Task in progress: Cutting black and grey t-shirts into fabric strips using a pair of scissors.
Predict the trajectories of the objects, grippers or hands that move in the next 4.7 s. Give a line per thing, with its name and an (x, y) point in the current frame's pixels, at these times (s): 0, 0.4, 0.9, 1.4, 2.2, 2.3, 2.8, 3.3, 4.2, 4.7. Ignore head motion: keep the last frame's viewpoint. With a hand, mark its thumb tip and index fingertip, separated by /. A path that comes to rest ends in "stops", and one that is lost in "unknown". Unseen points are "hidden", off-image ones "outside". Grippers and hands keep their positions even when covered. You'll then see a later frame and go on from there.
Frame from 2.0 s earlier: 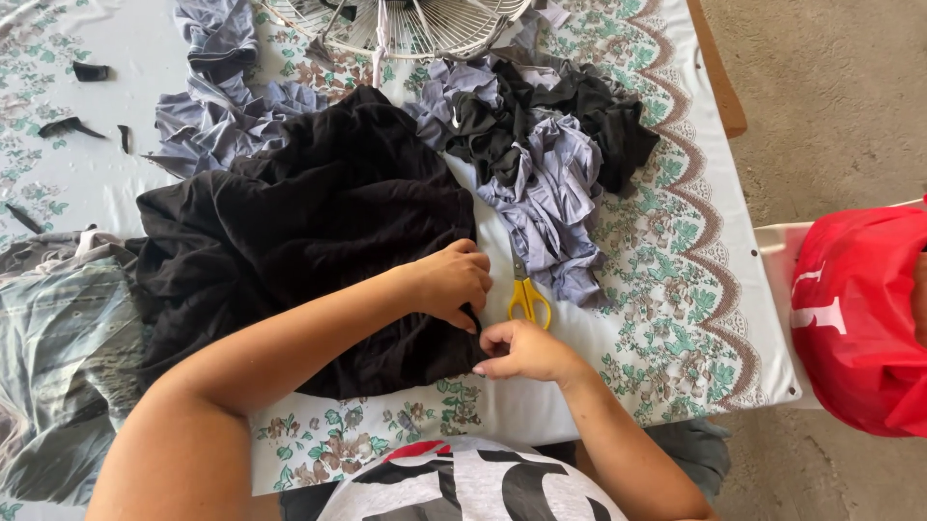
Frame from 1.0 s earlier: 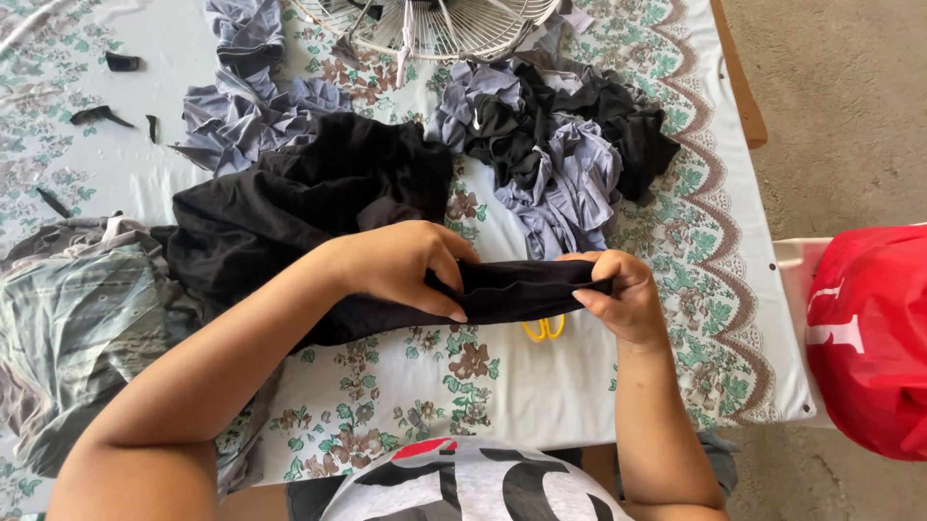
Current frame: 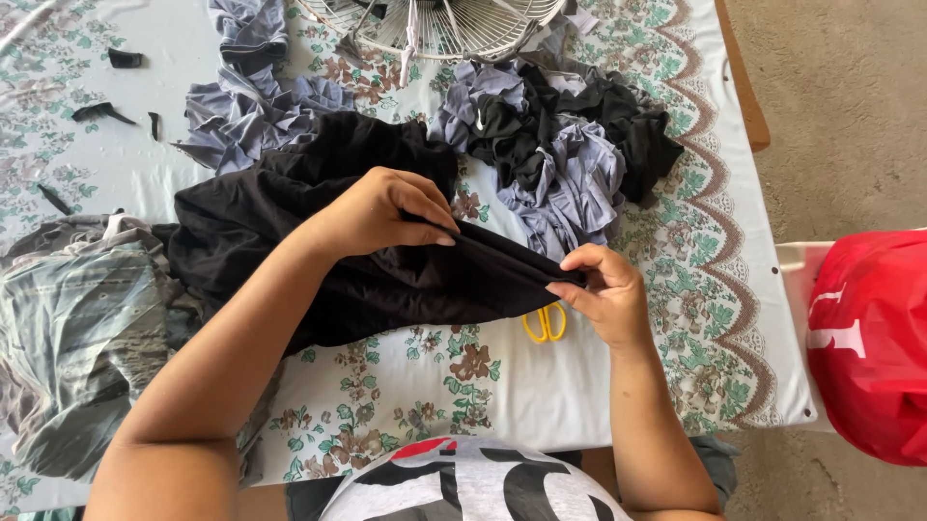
black t-shirt: (340, 258) (339, 258) (326, 240) (317, 234) (326, 251) (329, 253) (320, 244) (315, 241) (389, 296) (398, 293)
left hand: (450, 241)/(455, 226) (428, 243)/(428, 230) (424, 282)/(427, 260) (468, 304)/(478, 285) (454, 290)/(428, 278) (460, 285)/(441, 273) (462, 302)/(458, 286) (467, 338)/(441, 312) (384, 244)/(359, 243) (351, 215)/(345, 179)
right hand: (546, 291)/(565, 276) (546, 308)/(563, 301) (538, 284)/(548, 274) (484, 313)/(491, 302) (544, 298)/(549, 285) (546, 291)/(560, 289) (511, 324)/(520, 314) (498, 334)/(498, 314) (595, 280)/(597, 282) (586, 265)/(597, 262)

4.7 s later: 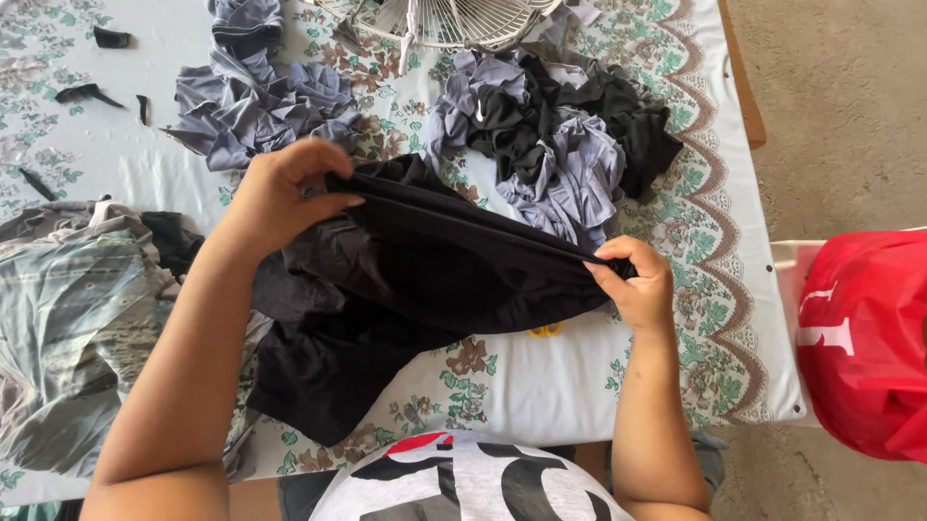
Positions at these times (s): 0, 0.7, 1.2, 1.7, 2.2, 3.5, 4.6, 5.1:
black t-shirt: (398, 287) (389, 302) (405, 289) (356, 327) (317, 325) (306, 254) (301, 226) (305, 215)
left hand: (353, 207)/(347, 170) (497, 215)/(515, 198) (382, 292)/(382, 242) (230, 310)/(257, 284) (264, 220)/(266, 199) (412, 241)/(392, 201) (403, 339)/(401, 335) (446, 264)/(440, 210)
right hand: (587, 262)/(598, 259) (475, 275)/(494, 194) (645, 198)/(656, 183) (546, 267)/(524, 258) (487, 221)/(489, 219) (424, 223)/(432, 181) (471, 293)/(479, 281) (503, 272)/(505, 267)

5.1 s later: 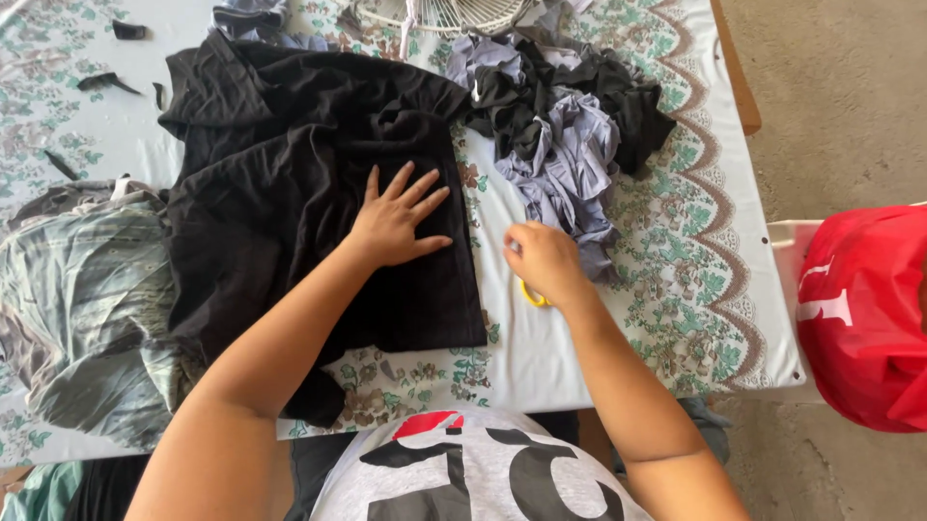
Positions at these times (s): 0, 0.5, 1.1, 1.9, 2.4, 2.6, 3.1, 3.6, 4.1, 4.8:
yellow-handled scissors: (530, 289) (526, 267) (542, 256) (507, 247) (503, 277) (501, 284) (506, 300) (497, 286) (495, 285) (497, 295)
left hand: (449, 244)/(443, 192) (441, 196)/(449, 181) (461, 194)/(457, 191) (444, 204)/(439, 156) (458, 296)/(457, 243) (461, 288)/(461, 249) (465, 253)/(460, 249) (472, 255)/(464, 256) (469, 254)/(464, 256) (463, 264)/(490, 247)
right hand: (506, 253)/(508, 248) (524, 256)/(531, 250) (541, 291)/(550, 255) (506, 270)/(501, 247) (507, 304)/(502, 282) (504, 306)/(498, 290) (511, 317)/(502, 313) (503, 299)/(491, 300) (496, 304)/(491, 299) (493, 314)/(493, 302)

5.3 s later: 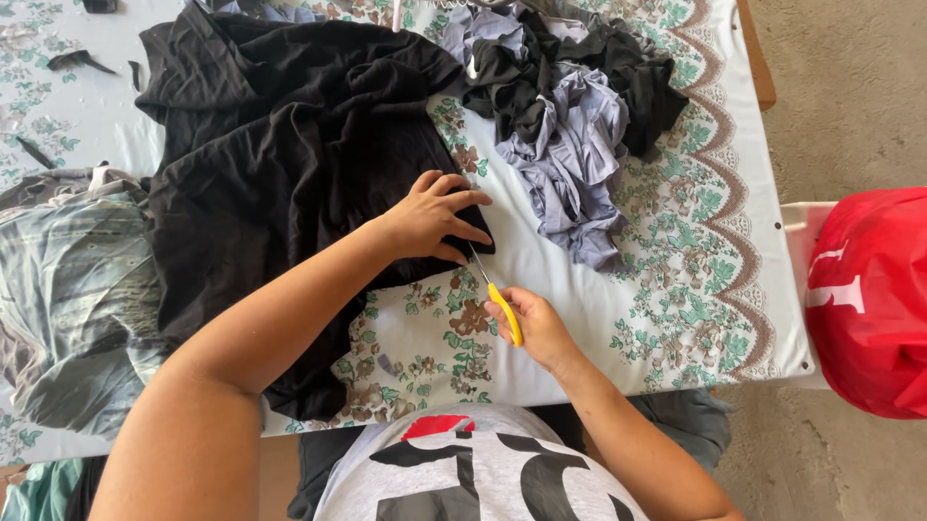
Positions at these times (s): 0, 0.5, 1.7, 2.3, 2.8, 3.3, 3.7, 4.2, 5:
yellow-handled scissors: (491, 289) (491, 293) (485, 279) (480, 274) (483, 269) (488, 266) (485, 272) (487, 268) (488, 253)
left hand: (463, 263)/(490, 238) (459, 266)/(488, 241) (460, 265)/(486, 243) (456, 263)/(480, 222) (476, 343)/(478, 284) (513, 336)/(496, 284) (515, 335)/(493, 283) (513, 338)/(497, 276) (504, 333)/(497, 277)
right hand: (488, 306)/(485, 301) (487, 309)/(488, 303) (478, 294)/(481, 296) (470, 286)/(478, 292) (474, 281)/(483, 289) (481, 280)/(487, 288) (478, 288)/(482, 283) (481, 285)/(486, 275) (480, 264)/(499, 261)

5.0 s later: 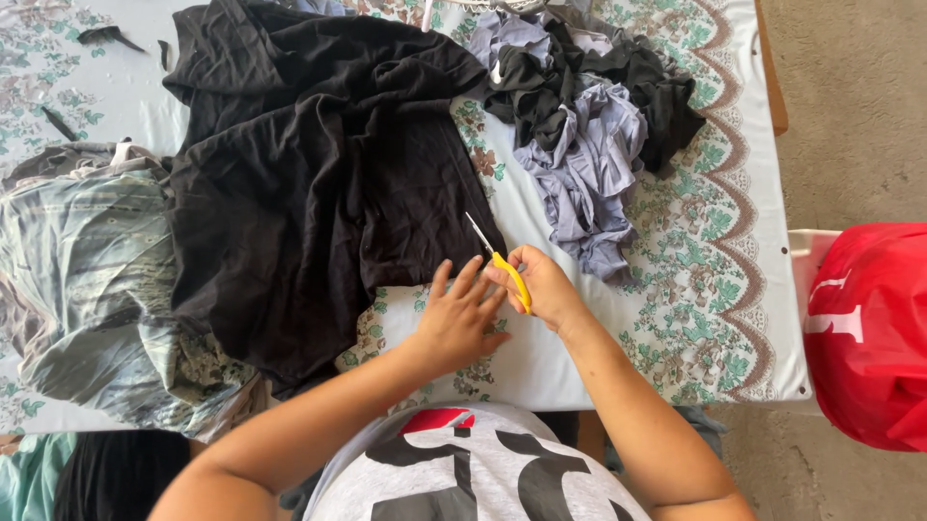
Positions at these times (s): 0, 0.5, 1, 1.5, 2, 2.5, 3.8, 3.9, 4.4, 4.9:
yellow-handled scissors: (497, 259) (493, 263) (488, 269) (489, 266) (489, 263) (492, 285) (491, 295) (492, 294) stops
left hand: (508, 339)/(504, 283) (464, 317)/(483, 266) (472, 326)/(486, 279) (471, 331)/(487, 280) (462, 322)/(477, 271) (473, 345)/(492, 288) (473, 233)/(475, 225) (476, 231)/(474, 224) (485, 229)/(486, 218) (470, 346)/(492, 297)
right hand: (489, 269)/(507, 267) (489, 269)/(499, 273) (480, 287)/(496, 281) (480, 281)/(500, 273) (482, 274)/(498, 268) (484, 301)/(500, 288) (482, 318)/(495, 289) (485, 318)/(496, 289) (483, 314)/(494, 293) (493, 303)/(499, 297)

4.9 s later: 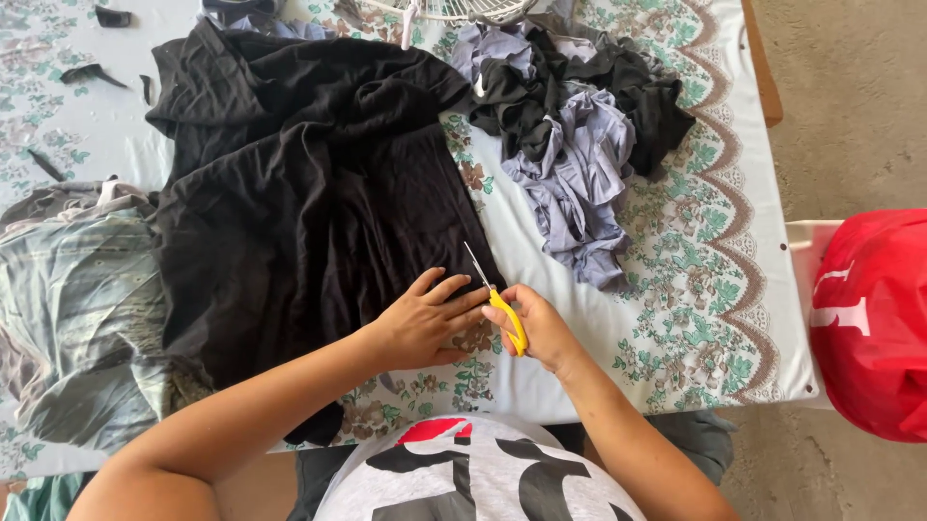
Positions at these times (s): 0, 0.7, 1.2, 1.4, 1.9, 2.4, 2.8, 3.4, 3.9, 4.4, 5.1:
left hand: (467, 353)/(487, 303) (472, 356)/(486, 309) (472, 359)/(489, 309) (472, 358)/(491, 309) (467, 352)/(485, 299) (482, 352)/(497, 301) (476, 358)/(495, 312) (473, 227)/(473, 220) (486, 220)/(489, 211) (479, 362)/(496, 308) (486, 360)/(500, 302)

